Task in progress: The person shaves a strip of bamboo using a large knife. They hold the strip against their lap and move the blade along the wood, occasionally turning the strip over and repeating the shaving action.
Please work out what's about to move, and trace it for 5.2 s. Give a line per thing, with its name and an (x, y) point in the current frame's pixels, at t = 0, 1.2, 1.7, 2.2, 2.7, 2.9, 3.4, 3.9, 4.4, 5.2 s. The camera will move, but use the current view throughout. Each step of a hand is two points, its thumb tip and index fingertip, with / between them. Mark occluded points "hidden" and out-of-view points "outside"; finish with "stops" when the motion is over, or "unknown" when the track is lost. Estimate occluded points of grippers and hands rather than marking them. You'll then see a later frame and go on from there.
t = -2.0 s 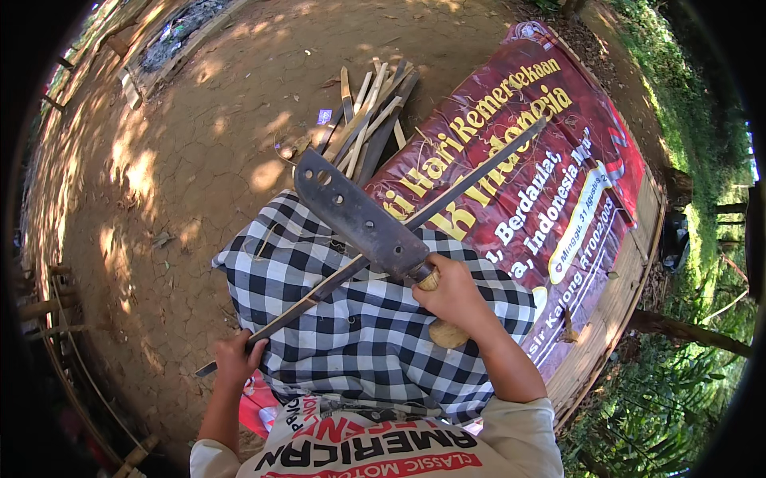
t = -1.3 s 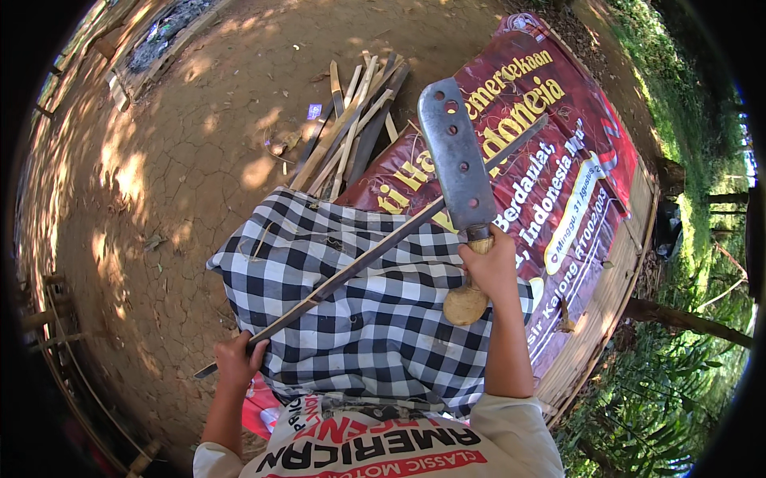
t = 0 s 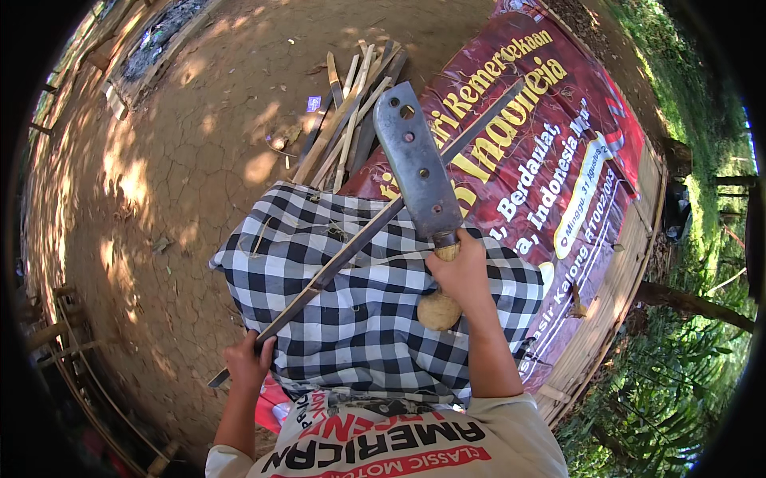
large knife with holes in the blade and a wooden handle: (425, 191) (385, 225) (368, 238) (377, 228) (358, 255) (375, 226) (353, 257) (350, 262) (386, 224) (375, 238)
right hand: (433, 254)/(444, 242) (416, 280)/(423, 260) (403, 292)/(410, 274) (406, 289)/(410, 269) (394, 308)/(397, 289) (395, 298)/(401, 281) (390, 319)/(390, 300) (388, 319)/(389, 300) (398, 298)/(399, 284) (393, 306)/(396, 290)

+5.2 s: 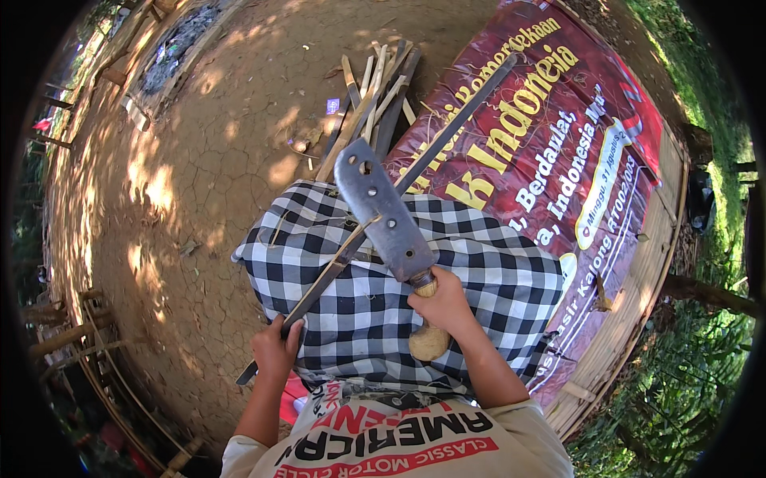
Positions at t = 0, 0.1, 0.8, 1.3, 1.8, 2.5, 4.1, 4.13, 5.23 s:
large knife with holes in the blade and a wooden handle: (391, 229) (363, 257) (345, 279) (411, 220) (479, 182) (407, 213) (345, 251) (344, 251) (393, 181)
long bamboo strip, dark on one side and pale on the other: (378, 213) (379, 210) (383, 211) (379, 221) (381, 204) (393, 225) (377, 207) stops
right hand: (411, 297)/(413, 281) (402, 310)/(405, 291) (392, 325)/(394, 306) (419, 290)/(426, 281) (467, 260)/(475, 248) (426, 288)/(441, 267) (404, 265)/(412, 254) (405, 262)/(413, 251) (448, 209)/(455, 202)

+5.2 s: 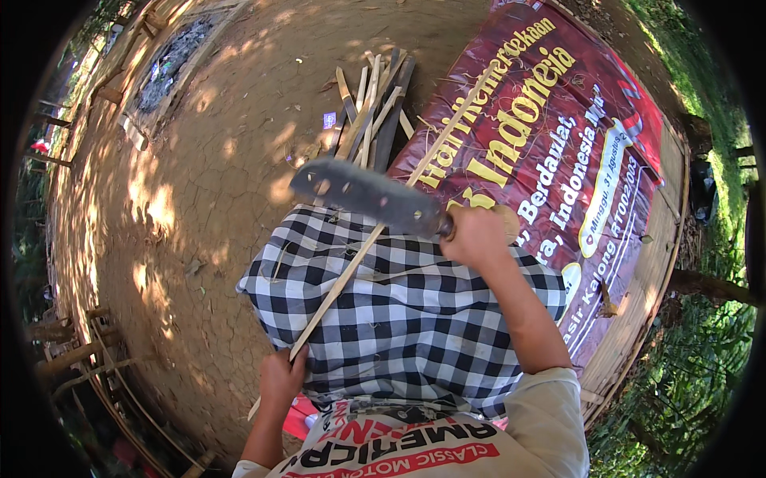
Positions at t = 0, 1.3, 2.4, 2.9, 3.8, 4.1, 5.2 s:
large knife with holes in the blade and a wooden handle: (393, 204) (442, 176) (429, 192) (465, 146) (557, 158) (563, 150) (349, 288)
long bamboo strip, dark on one side and pale on the other: (378, 228) (375, 236) (390, 227) (384, 221) (400, 226) (380, 206) (379, 222)
right hand: (449, 231)/(456, 224) (486, 208)/(490, 196) (483, 217)/(487, 208) (502, 193)/(508, 186) (546, 187)/(549, 191) (548, 187)/(551, 190) (406, 289)/(406, 276)

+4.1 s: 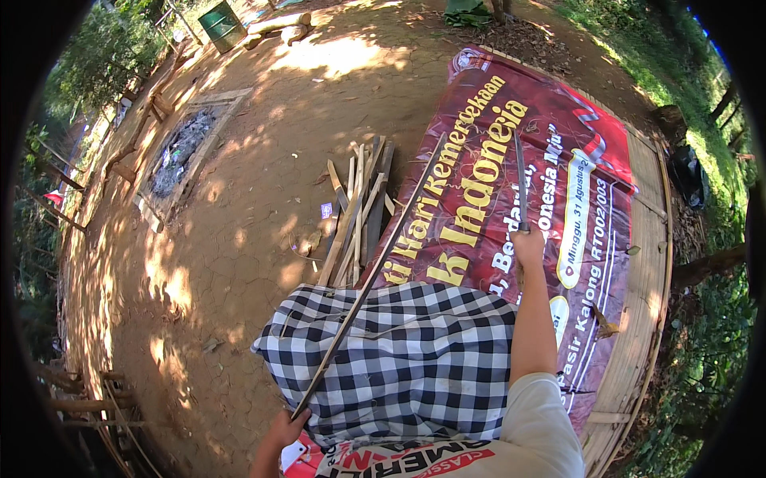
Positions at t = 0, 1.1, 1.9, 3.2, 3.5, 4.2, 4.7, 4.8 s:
large knife with holes in the blade and a wooden handle: (522, 197) (344, 345) (348, 365) (411, 224) (352, 335) (368, 334) (385, 260) (355, 305)
right hand: (514, 234)/(520, 237) (392, 343)/(391, 332) (398, 353)/(393, 344) (450, 269)/(454, 258) (404, 331)/(402, 319) (415, 314)/(416, 303) (432, 288)/(436, 277) (408, 313)/(412, 302)

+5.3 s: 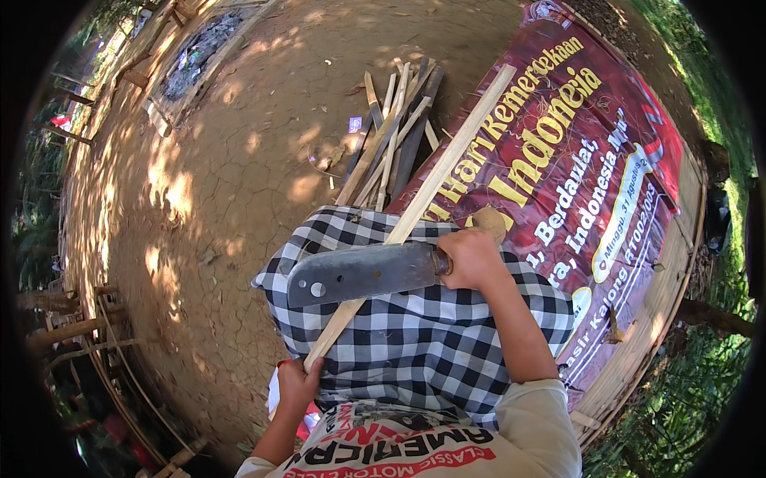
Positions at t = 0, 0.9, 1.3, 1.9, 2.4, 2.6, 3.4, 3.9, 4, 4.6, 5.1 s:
large knife with holes in the blade and a wooden handle: (389, 269) (369, 287) (375, 268) (417, 207) (412, 231) (435, 206) (395, 220) (407, 220) (422, 219) (477, 164) (501, 150)
long bamboo strip, dark on one side and pale on the other: (405, 225) (402, 217) (402, 215) (392, 226) (394, 212) (389, 220) (396, 207) (402, 219) (401, 223) (408, 228) (412, 226)
left hand: (320, 359)/(305, 375) (321, 357)/(307, 371) (318, 356)/(306, 369) (314, 357)/(303, 372) (311, 357)/(299, 371) (312, 355)/(301, 372) (311, 355)/(299, 369) (310, 355)/(295, 368) (310, 355)/(293, 369) (307, 353)/(290, 369) (302, 353)/(289, 367)
right hand: (446, 270)/(450, 256) (430, 277)/(435, 266) (441, 267)/(448, 256) (472, 221)/(477, 209) (469, 230)/(473, 218) (484, 223)/(488, 211) (457, 238)/(463, 227) (468, 235)/(474, 223) (478, 225)/(483, 213) (507, 208)/(511, 198) (527, 201)/(532, 194)

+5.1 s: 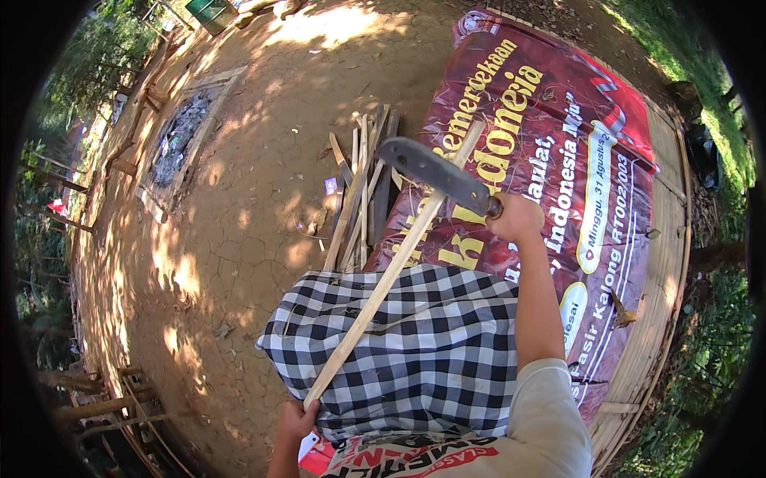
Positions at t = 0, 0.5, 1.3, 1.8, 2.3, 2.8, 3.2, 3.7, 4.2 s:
large knife with holes in the blade and a wooden handle: (449, 180) (472, 162) (537, 181) (479, 160) (447, 191) (461, 190) (426, 209) (476, 200) (464, 186)
long bamboo strip, dark on one side and pale on the other: (393, 271) (396, 270) (402, 257) (399, 251) (390, 257) (390, 262) (385, 263) (401, 272) (405, 273)
left hand: (314, 402)/(305, 417) (315, 401)/(305, 416) (315, 396)/(305, 410) (313, 391)/(307, 408) (318, 393)/(315, 393) stops
right hand: (486, 220)/(490, 212) (498, 210)/(503, 202) (522, 196)/(523, 201) (477, 226)/(482, 224) (457, 241)/(458, 244) (460, 248)/(465, 241) (450, 266)/(452, 258) (483, 256)/(486, 249) (475, 257)/(477, 248)

